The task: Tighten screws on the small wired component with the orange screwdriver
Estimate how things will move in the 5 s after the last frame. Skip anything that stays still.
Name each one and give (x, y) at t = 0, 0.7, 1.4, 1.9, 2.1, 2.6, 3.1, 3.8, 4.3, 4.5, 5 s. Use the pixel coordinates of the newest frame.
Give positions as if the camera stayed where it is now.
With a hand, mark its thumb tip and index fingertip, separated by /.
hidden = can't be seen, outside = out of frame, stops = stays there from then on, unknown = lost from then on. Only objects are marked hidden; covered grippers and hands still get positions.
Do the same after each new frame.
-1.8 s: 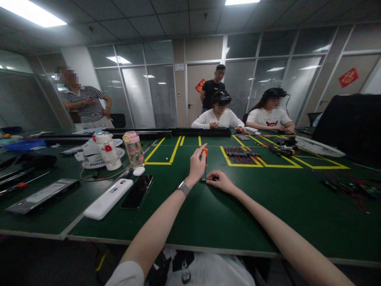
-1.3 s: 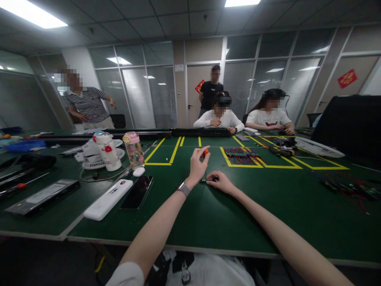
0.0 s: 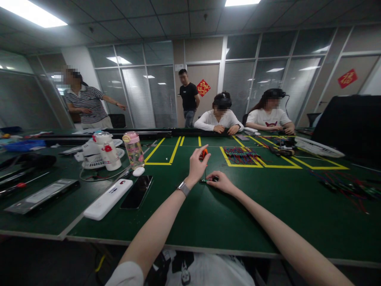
left hand: (209, 154)/(209, 145) (208, 153)/(208, 147) (200, 151)/(203, 143) (202, 151)/(206, 145) stops

